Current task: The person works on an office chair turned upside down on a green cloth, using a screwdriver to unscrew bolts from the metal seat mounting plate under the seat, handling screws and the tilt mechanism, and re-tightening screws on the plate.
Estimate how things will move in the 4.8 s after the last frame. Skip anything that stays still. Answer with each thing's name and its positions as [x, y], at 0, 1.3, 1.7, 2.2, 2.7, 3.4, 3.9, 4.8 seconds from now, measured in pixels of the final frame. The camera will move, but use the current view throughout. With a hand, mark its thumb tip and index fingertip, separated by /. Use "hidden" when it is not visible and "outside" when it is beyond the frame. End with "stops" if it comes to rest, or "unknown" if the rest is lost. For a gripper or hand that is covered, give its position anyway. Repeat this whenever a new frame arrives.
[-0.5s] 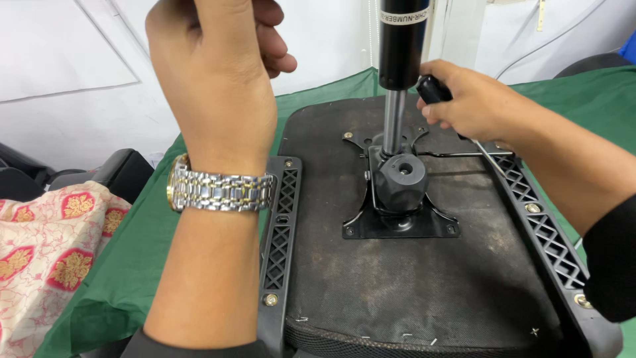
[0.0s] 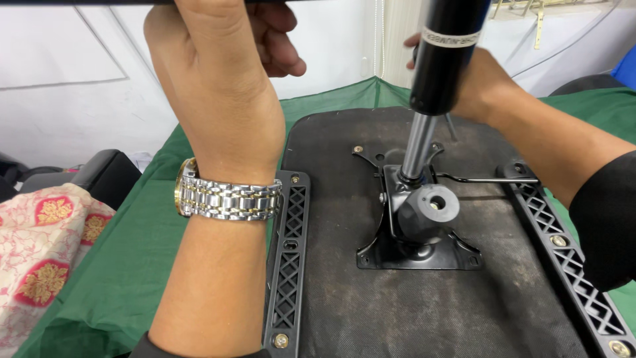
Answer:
black-handled screwdriver: [438, 97] [374, 94] [362, 94] [365, 94] [370, 98] [368, 101] [363, 97] [362, 94]
left hand: [199, 21]/[281, 33] [345, 158]/[361, 149] [347, 159]/[361, 149] [360, 154]/[360, 137] [369, 86]/[361, 75] [379, 89]/[360, 83] [376, 85]/[357, 87] [360, 80]/[356, 78]
right hand: [412, 67]/[403, 46] [366, 79]/[369, 52] [349, 76]/[353, 64] [359, 75]/[353, 66] [355, 66]/[377, 69] [356, 70]/[360, 65] [353, 71]/[362, 43] [363, 57]/[353, 41]

